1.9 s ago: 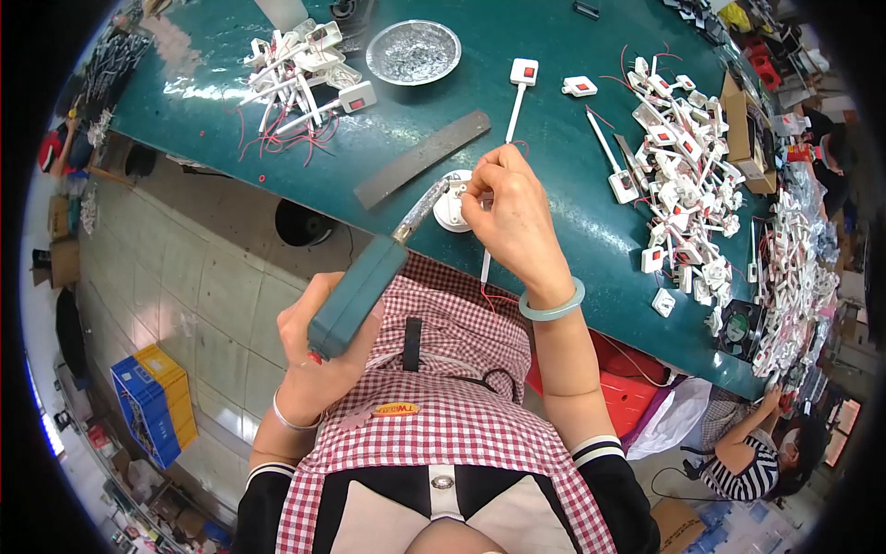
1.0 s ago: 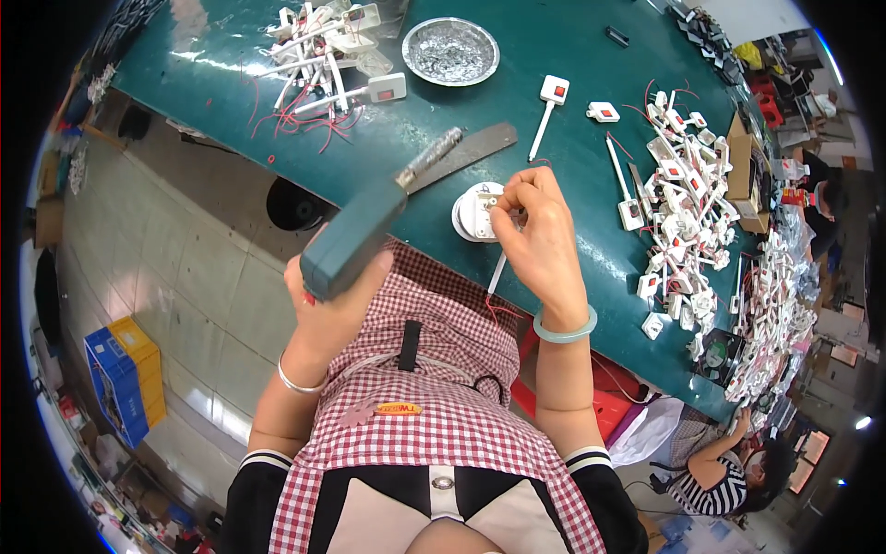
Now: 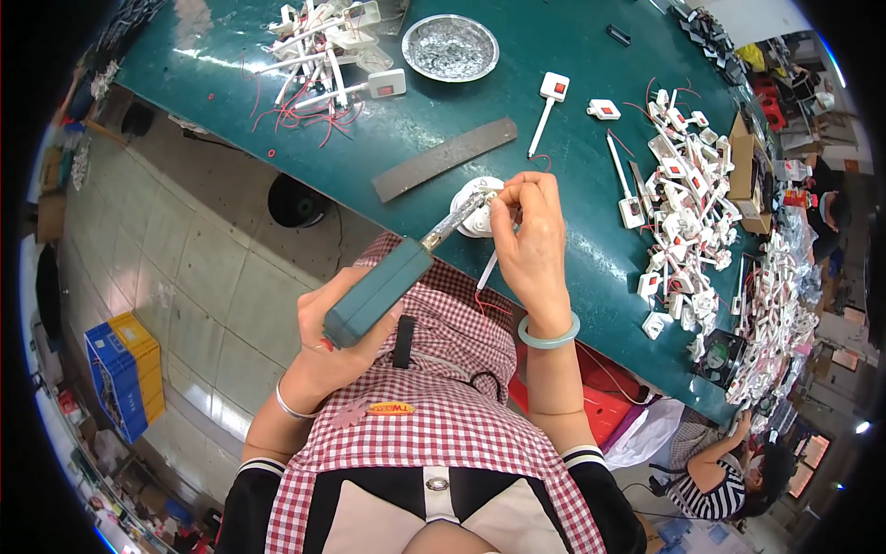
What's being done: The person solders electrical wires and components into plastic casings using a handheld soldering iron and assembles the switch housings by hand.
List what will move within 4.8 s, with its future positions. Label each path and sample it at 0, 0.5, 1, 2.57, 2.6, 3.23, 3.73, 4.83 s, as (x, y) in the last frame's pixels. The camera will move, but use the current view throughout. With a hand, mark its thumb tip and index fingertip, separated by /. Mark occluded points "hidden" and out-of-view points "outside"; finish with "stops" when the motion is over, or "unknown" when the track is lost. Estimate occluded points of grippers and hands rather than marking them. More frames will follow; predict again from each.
green soldering gun: (385, 284) (394, 295) (398, 295) (389, 289) (390, 289) (382, 293) (372, 275) (347, 235)
left hand: (394, 306)/(387, 279) (398, 319)/(391, 291) (402, 312)/(385, 310) (398, 311)/(388, 303) (399, 311)/(389, 302) (393, 314)/(385, 300) (391, 294)/(379, 269) (375, 254)/(358, 243)

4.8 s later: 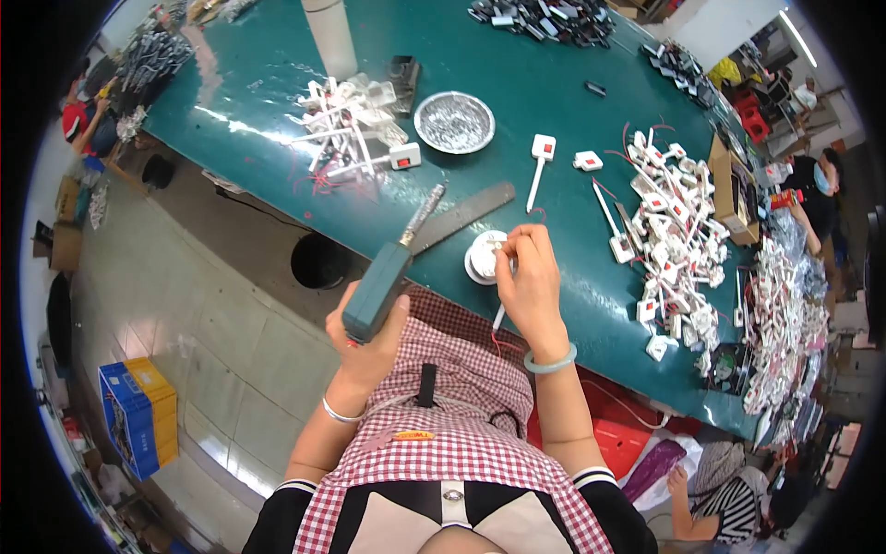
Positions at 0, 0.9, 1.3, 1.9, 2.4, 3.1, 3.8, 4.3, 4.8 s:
green soldering gun: (379, 285) (368, 305) (354, 306) (259, 312) (296, 293) (314, 285) (308, 295) (304, 295) (280, 302)
white switch assembly with stem: (491, 255) (503, 258) (518, 262) (353, 91) (332, 94) stops
open white switch housing with stem: (620, 247) (620, 247) (620, 247) (620, 247) (622, 245) (586, 270) stops
thin flat metal blade: (627, 224) (627, 224) (627, 224) (627, 224) (627, 224) (627, 224) (600, 243) (465, 68) (429, 91)
left hand: (403, 301)/(389, 292) (393, 315)/(381, 305) (379, 316)/(367, 308) (295, 306)/(280, 292) (328, 291)/(317, 270) (348, 291)/(336, 271) (342, 297)/(331, 279) (335, 293)/(323, 279) (307, 296)/(295, 285)
right hand: (505, 254)/(510, 252) (502, 270)/(521, 239) (510, 279)/(524, 243) (353, 110)/(362, 71) (586, 200)/(604, 181) (588, 232)/(590, 215) (610, 246)/(612, 237) (472, 65)/(474, 73) (405, 57)/(417, 62)

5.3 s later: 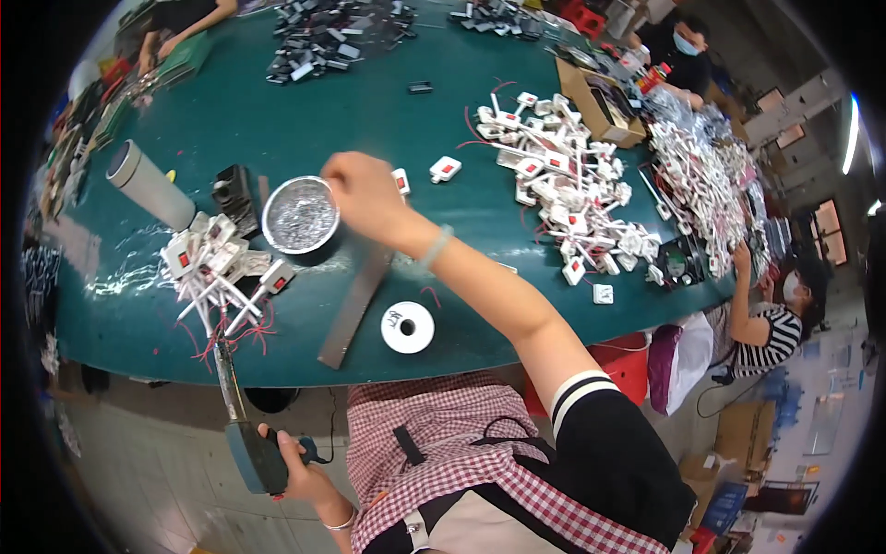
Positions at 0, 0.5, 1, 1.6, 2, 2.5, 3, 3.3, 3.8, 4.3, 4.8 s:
green soldering gun: (253, 452) (293, 432) (309, 418) (341, 334) (341, 330) (360, 306) (379, 280) (388, 268) (404, 261) (399, 248) (361, 281)
white switch assembly with stem: (509, 158) (507, 166) (510, 227) (442, 355) (430, 354) (426, 356) (420, 340) (419, 337) stops
left hand: (278, 434)/(261, 425) (321, 418)/(301, 404) (347, 408)/(327, 392) (396, 344)/(363, 327) (395, 335)/(365, 318) (402, 329)/(379, 312) (399, 311)/(381, 286) (411, 309)/(384, 276) (415, 308)/(396, 274) (417, 290)/(397, 266) (408, 318)/(381, 290)
right hand: (336, 176)/(332, 175) (517, 175)/(524, 166) (535, 214)/(530, 214) (468, 320)/(450, 324) (467, 327)/(447, 335) (456, 340)/(441, 348) (441, 351)/(437, 342) (439, 352)/(437, 317) (441, 352)/(436, 318) (444, 351)/(440, 313) (433, 357)/(439, 313)

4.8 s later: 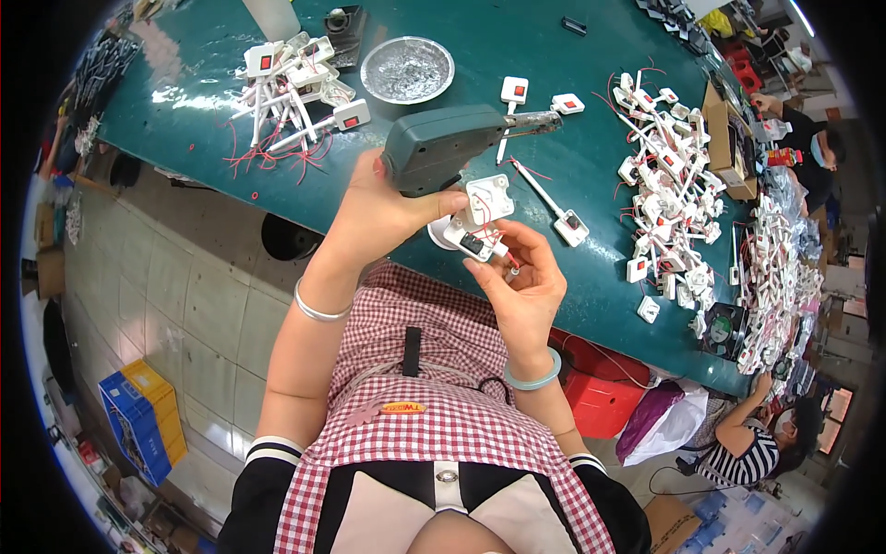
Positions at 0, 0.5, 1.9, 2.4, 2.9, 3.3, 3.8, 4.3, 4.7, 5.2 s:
green soldering gun: (440, 144) (443, 151) (378, 142) (326, 176) (196, 284) (187, 256) (201, 211) (259, 206) (237, 251) (181, 240)
white switch assembly with stem: (483, 222) (479, 231) (461, 190) (430, 197) (296, 23) (271, 74) (257, 170) (301, 194) (295, 202) (234, 231)
left hand: (470, 204)/(455, 165) (468, 211)/(452, 176) (419, 176)/(414, 148) (355, 200)/(358, 173) (222, 286)/(219, 267) (219, 252)/(207, 237) (257, 210)/(212, 182) (294, 216)/(249, 191) (295, 256)/(266, 217) (248, 252)/(218, 210)
right hand: (470, 263)/(500, 222) (466, 274)/(495, 235) (489, 270)/(481, 236) (477, 249)/(475, 221) (305, 33)/(305, 10) (285, 65)/(287, 55) (297, 143)/(293, 136) (353, 180)/(341, 171) (375, 172)/(352, 159) (321, 238)/(310, 216)

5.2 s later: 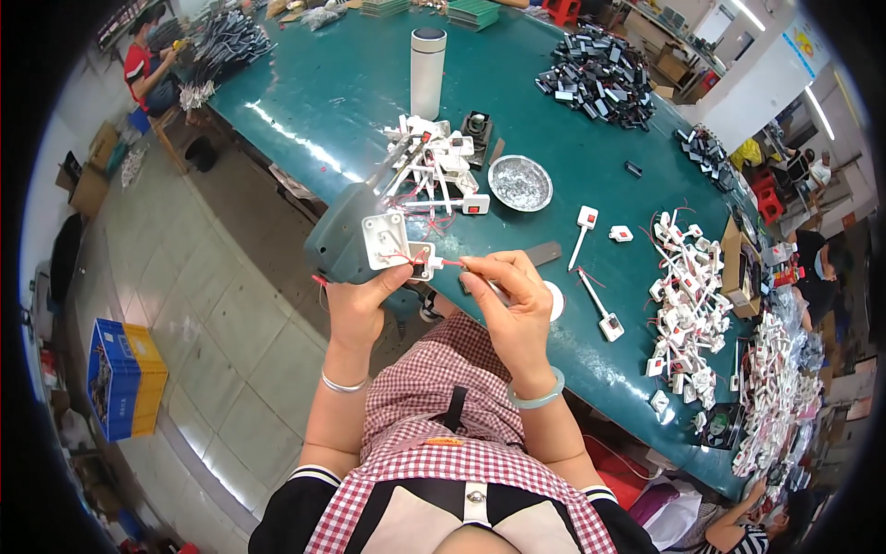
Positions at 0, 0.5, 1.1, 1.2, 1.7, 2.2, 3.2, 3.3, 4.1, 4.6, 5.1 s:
green soldering gun: (343, 233) (364, 231) (372, 238) (376, 235) (400, 232) (376, 217) (294, 227) (296, 229) (391, 262) (428, 274) (444, 278)
white switch assembly with stem: (399, 248) (414, 257) (422, 267) (424, 265) (440, 261) (415, 245) (460, 135) (463, 130) (460, 116) stops
left hand: (404, 267)/(385, 227) (419, 280)/(405, 241) (424, 291)/(408, 241) (427, 292)/(410, 240) (443, 285)/(434, 235) (414, 267)/(404, 223) (326, 231)/(314, 210) (327, 237)/(316, 216) (415, 297)/(416, 265) (449, 313)/(449, 276) (462, 318)/(464, 280)
right hand: (466, 278)/(467, 259) (458, 295)/(464, 282) (465, 300)/(471, 286) (466, 299)/(472, 282) (465, 296)/(467, 276) (466, 299)/(460, 278) (456, 176)/(446, 172) (454, 165)/(446, 161) (607, 326)/(627, 309) (600, 341)/(619, 323) (626, 329)/(625, 317)

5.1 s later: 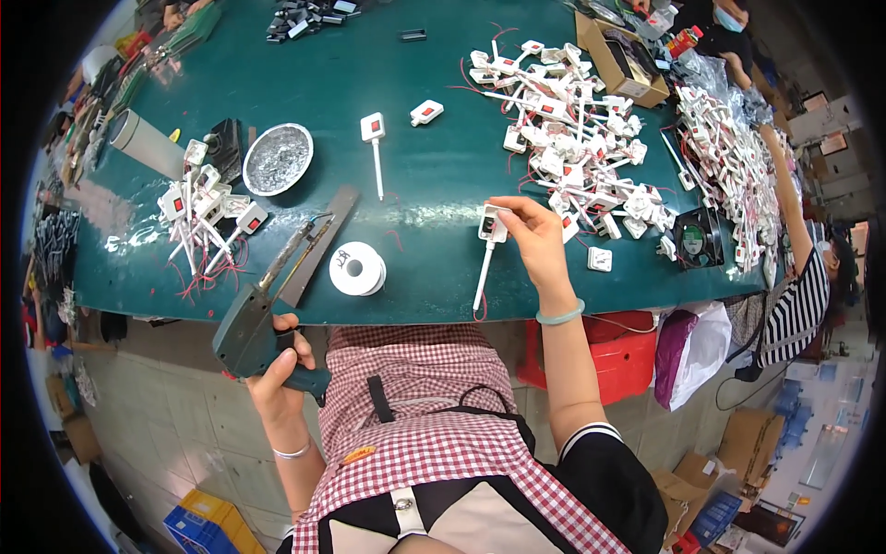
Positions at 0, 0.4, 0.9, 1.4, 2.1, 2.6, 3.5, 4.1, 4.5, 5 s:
green soldering gun: (249, 332) (231, 345) (234, 340) (233, 340) (233, 354) (235, 350) (309, 267) (310, 267) stops
open white switch housing with stem: (493, 224) (456, 214) (456, 214) (456, 214) (456, 214) (456, 214) (456, 214) (456, 214) (456, 214) hidden
white switch assembly with stem: (516, 138) (516, 138) (523, 140) (442, 181) (438, 169) (446, 144) (389, 293) (372, 276) stops
left hand: (290, 352)/(272, 313) (272, 363)/(253, 326) (271, 355)/(255, 322) (271, 355)/(253, 320) (270, 366)/(250, 331) (273, 365)/(253, 328) (357, 286)/(331, 255) (359, 279)/(329, 257) (360, 271)/(329, 250) (363, 277)/(337, 254)
right hand: (500, 212)/(492, 200) (505, 165)/(501, 154) (536, 145)/(542, 136) (452, 199)/(450, 179) (449, 182)/(436, 156) (458, 132)/(448, 97) (373, 250)/(360, 262) (363, 251)/(357, 245) (363, 240)/(359, 234) (365, 247)/(362, 244)

